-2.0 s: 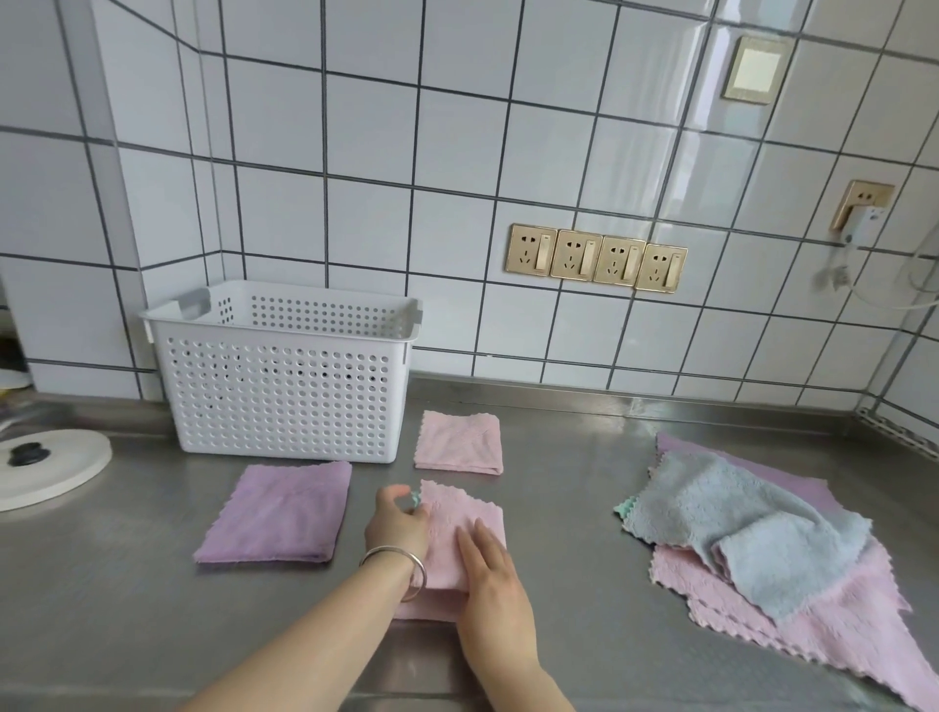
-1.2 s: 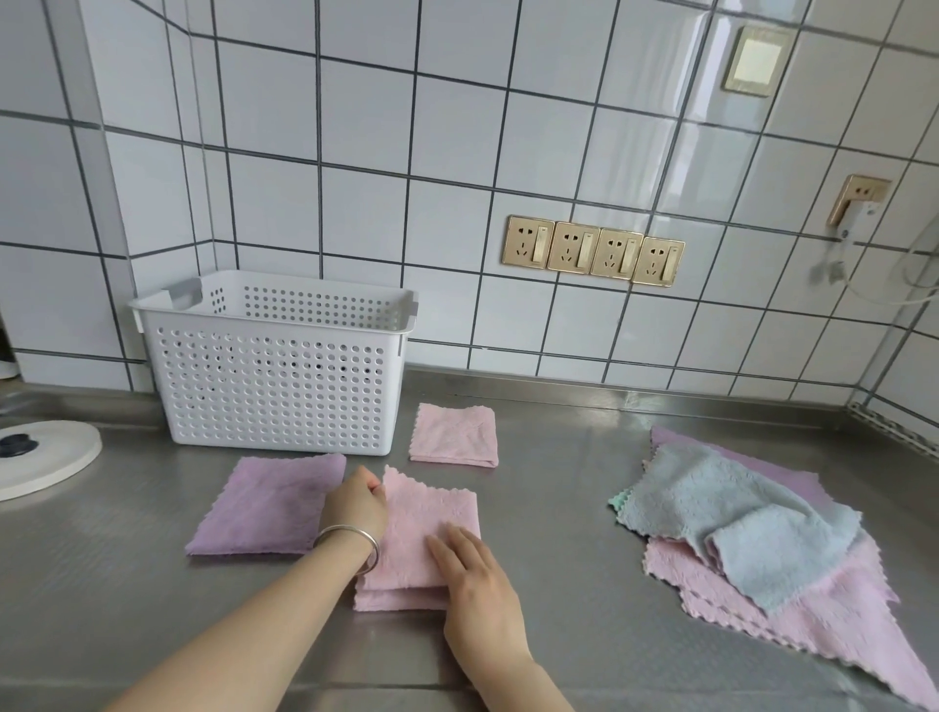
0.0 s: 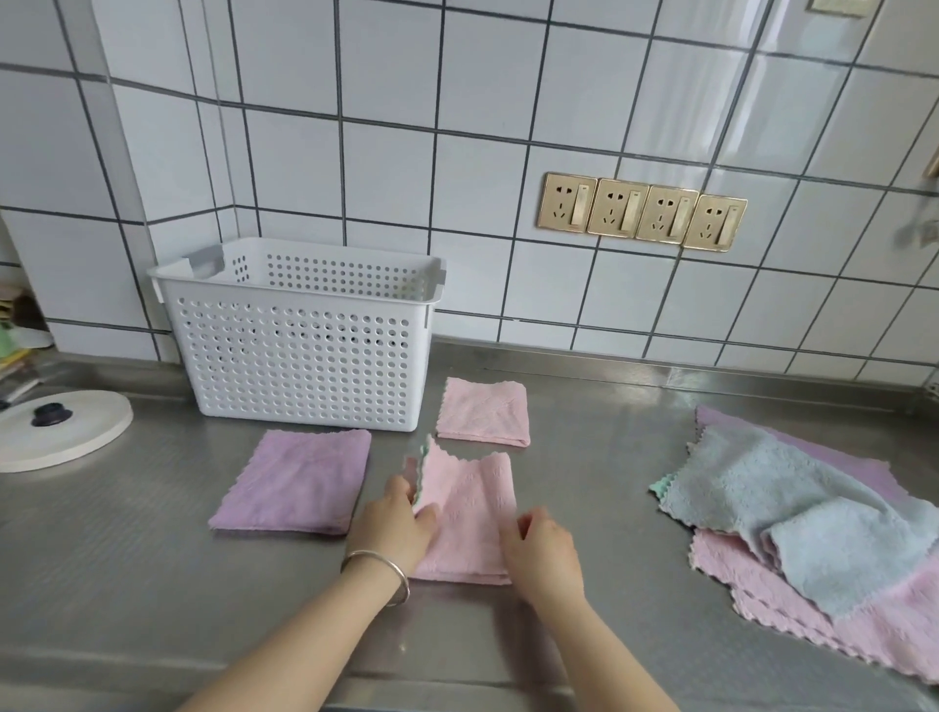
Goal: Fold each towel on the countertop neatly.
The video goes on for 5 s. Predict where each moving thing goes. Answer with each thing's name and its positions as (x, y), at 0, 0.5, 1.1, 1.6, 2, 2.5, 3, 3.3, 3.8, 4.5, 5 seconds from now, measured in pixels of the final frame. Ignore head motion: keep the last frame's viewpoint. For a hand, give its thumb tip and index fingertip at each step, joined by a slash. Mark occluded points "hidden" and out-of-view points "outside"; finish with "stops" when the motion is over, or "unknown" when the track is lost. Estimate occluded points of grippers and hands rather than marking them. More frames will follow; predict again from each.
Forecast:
pink towel with green reverse: (464, 517) (491, 392) (487, 408) stops
purple towel with grey-blue reverse: (800, 514) (800, 514) (800, 514) (784, 498) (794, 499) (714, 429) (553, 441) (546, 399) (518, 617) (514, 567) (525, 570)
left hand: (429, 498)/(407, 499) (470, 405)/(468, 376) (483, 402)/(468, 376) (754, 552)/(761, 509) (766, 508)/(762, 514) (730, 354)/(674, 350) (455, 303)/(442, 315) (398, 352)/(409, 361) (385, 621)/(356, 619) (392, 493)/(381, 501) (474, 518)/(471, 481)
right hand: (510, 518)/(516, 538) (527, 401)/(527, 411) (558, 412)/(566, 408) (780, 604)/(790, 576) (777, 618)/(793, 589) (887, 386)/(880, 395) (680, 353)/(698, 367) (700, 418)/(676, 413) (659, 637)/(669, 637) (625, 532)/(631, 549) (661, 538)/(674, 524)

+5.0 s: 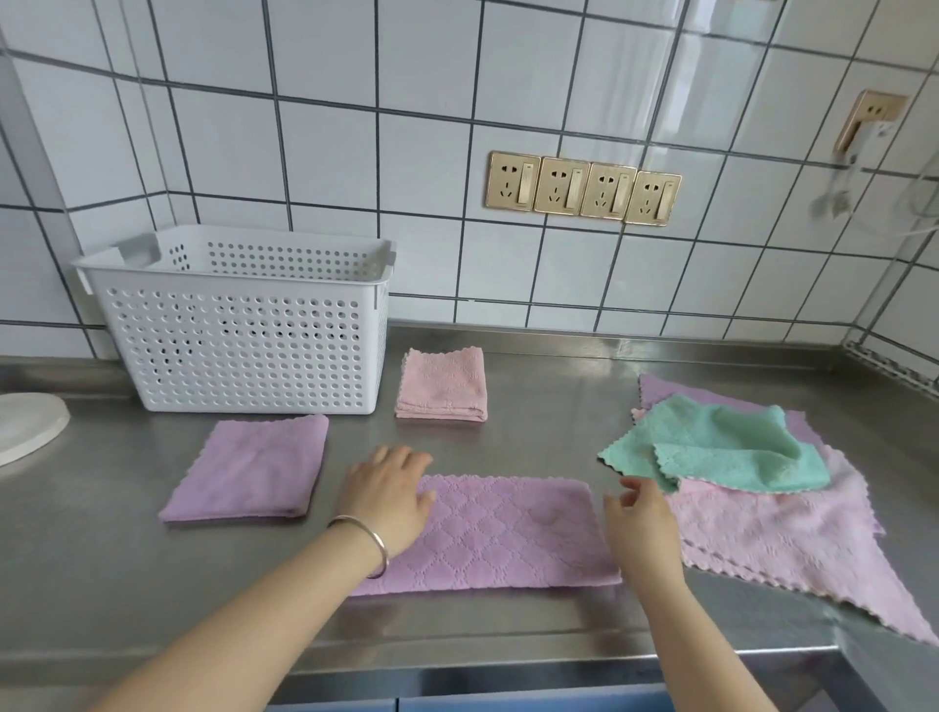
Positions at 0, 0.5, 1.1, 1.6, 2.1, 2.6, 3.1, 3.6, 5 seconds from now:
purple towel with grey-blue reverse: (484, 534) (467, 533) (440, 533) (425, 528) (399, 518) (388, 525) (379, 529) (369, 532) (246, 461)
left hand: (433, 490)/(429, 456) (529, 571)/(508, 499) (525, 492)/(536, 481) (505, 471)/(493, 482) (391, 444)/(384, 459) (350, 466)/(342, 476) (340, 479)/(332, 487) (329, 476)/(318, 476) (195, 455)/(179, 475)
right hand: (608, 493)/(621, 480) (585, 553)/(621, 563) (545, 549)/(552, 548) (501, 556)/(491, 555) (477, 559)/(448, 489) (440, 613)/(410, 546) (430, 599)/(400, 549) (409, 596)/(387, 546) (300, 457)/(327, 446)

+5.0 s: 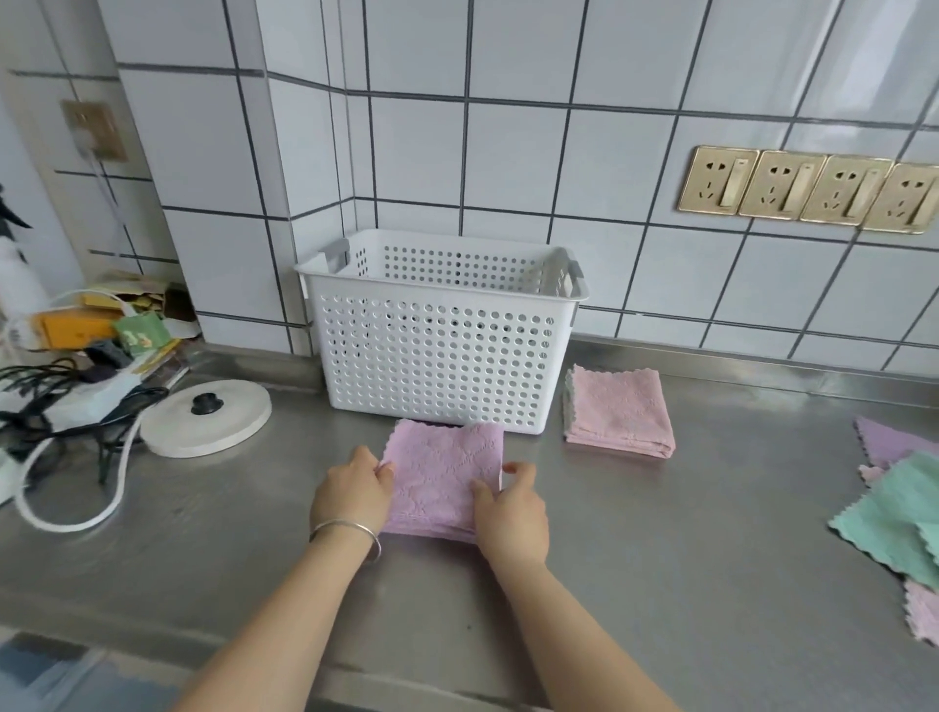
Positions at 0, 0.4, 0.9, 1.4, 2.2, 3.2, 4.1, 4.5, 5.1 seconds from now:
pink towel with green reverse: (898, 521) (898, 521) outside outside (706, 506) (668, 648) (651, 586) (652, 591) (649, 594)
left hand: (385, 462)/(371, 479) (524, 454)/(516, 423) (938, 588)/(928, 572) outside (688, 320)/(655, 357) (544, 659)/outside (522, 507)/(503, 513) (528, 512)/(504, 510) (683, 628)/(642, 546)
right hand: (485, 478)/(507, 468) (681, 501)/(679, 479) outside outside outside outside (782, 567)/(783, 573) (787, 571)/(793, 568) (818, 620)/(845, 588)

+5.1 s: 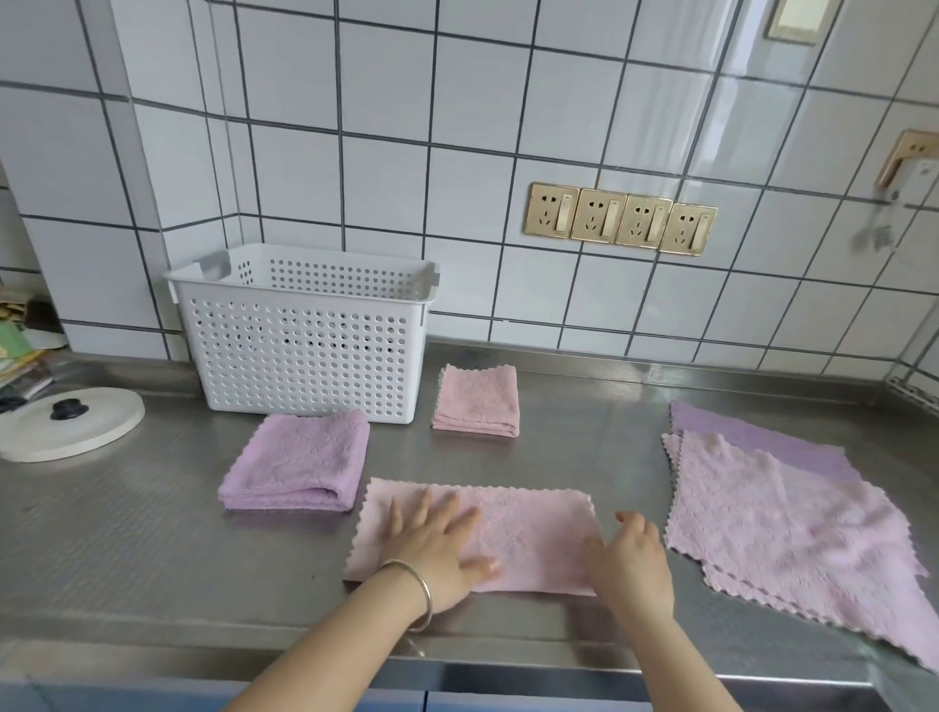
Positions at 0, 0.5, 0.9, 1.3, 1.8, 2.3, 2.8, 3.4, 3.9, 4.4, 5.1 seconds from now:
pink towel with green reverse: (477, 537) (480, 539) (487, 534) (442, 512) (416, 520) (411, 525) (412, 528) (469, 533) (473, 451) (489, 391) (483, 391)
left hand: (497, 557)/(478, 502) (504, 562)/(487, 504) (512, 547)/(502, 498) (460, 455)/(461, 490) (383, 486)/(385, 513) (359, 494)/(360, 497) (363, 507)/(341, 502) (427, 512)/(392, 508) (431, 442)/(414, 460) (459, 379)/(444, 380) (449, 378)/(450, 357)
right hand: (596, 539)/(622, 516) (591, 576)/(602, 593) (577, 557)/(576, 535) (472, 533)/(445, 495) (470, 564)/(431, 531) (463, 551)/(429, 503) (464, 584)/(443, 581) (522, 538)/(525, 515) (509, 455)/(520, 469) (515, 390)/(527, 392) (525, 386)/(540, 380)

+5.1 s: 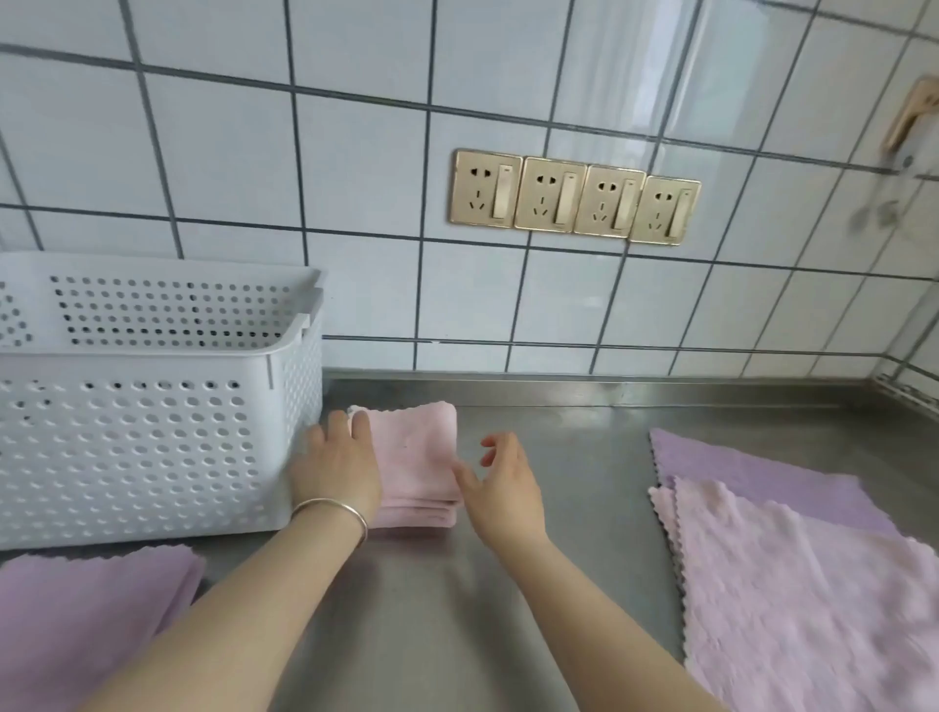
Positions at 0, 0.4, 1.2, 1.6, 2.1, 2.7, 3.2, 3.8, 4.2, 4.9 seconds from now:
mint green towel with pink reverse: (810, 602) (810, 602) (828, 621) (837, 501) (590, 549) outside outside outside outside outside
left hand: (344, 448)/(347, 412) (684, 629)/(685, 582) (775, 670)/(769, 674) (788, 421)/(774, 415) (445, 325)/(441, 342) outside outside (250, 662)/(234, 674) (266, 672)/(244, 654) outside/(435, 681)
right hand: (459, 453)/(481, 438) outside/(762, 659) outside outside (864, 440)/(889, 483) outside outside (602, 673)/(594, 685) (595, 679)/(610, 667) outside/(597, 707)

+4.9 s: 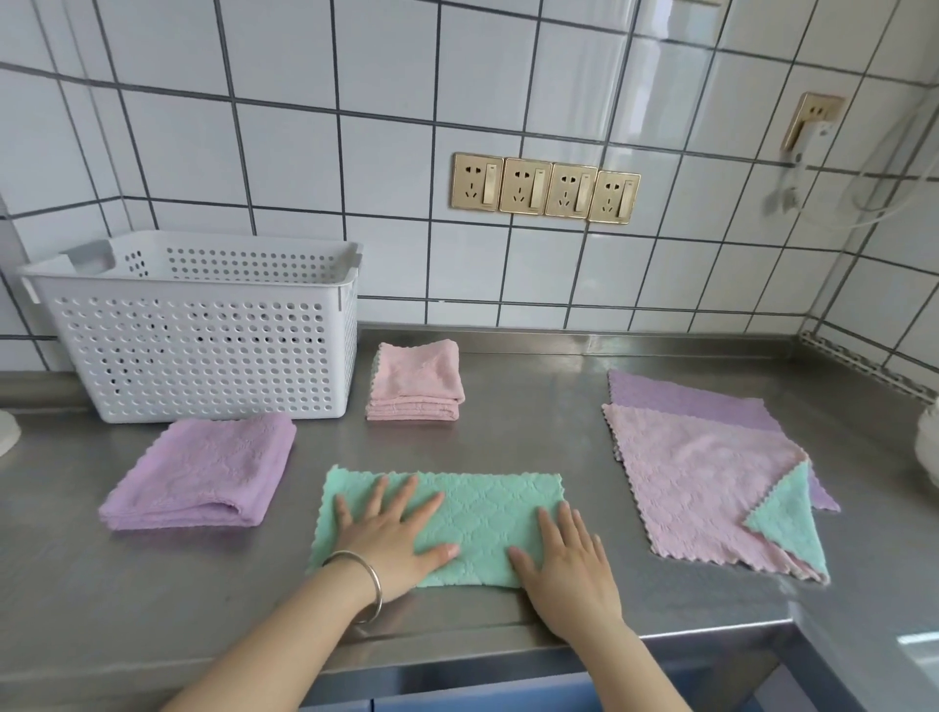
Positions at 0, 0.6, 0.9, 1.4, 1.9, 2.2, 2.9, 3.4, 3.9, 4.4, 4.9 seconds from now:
mint green towel with pink reverse: (443, 527) (442, 529) (424, 523) (390, 517) (378, 521) (375, 527) (383, 532) (412, 388) (417, 362) stops
left hand: (462, 545)/(443, 484) (468, 534)/(434, 478) (492, 530)/(483, 492) (438, 474)/(422, 470) (341, 483)/(358, 472) (329, 493)/(347, 497) (362, 536)/(313, 534) (388, 394)/(371, 351) (400, 371)/(386, 350) (409, 367)/(381, 345) (686, 542)/(661, 512)
right hand: (511, 538)/(542, 497) (551, 549)/(574, 516) (530, 534)/(524, 487) (436, 555)/(423, 535) (449, 559)/(418, 491) (434, 625)/(401, 552) (439, 529)/(451, 526) (448, 397)/(455, 397) (451, 366)/(461, 351) (456, 370)/(466, 350) (727, 541)/(700, 522)

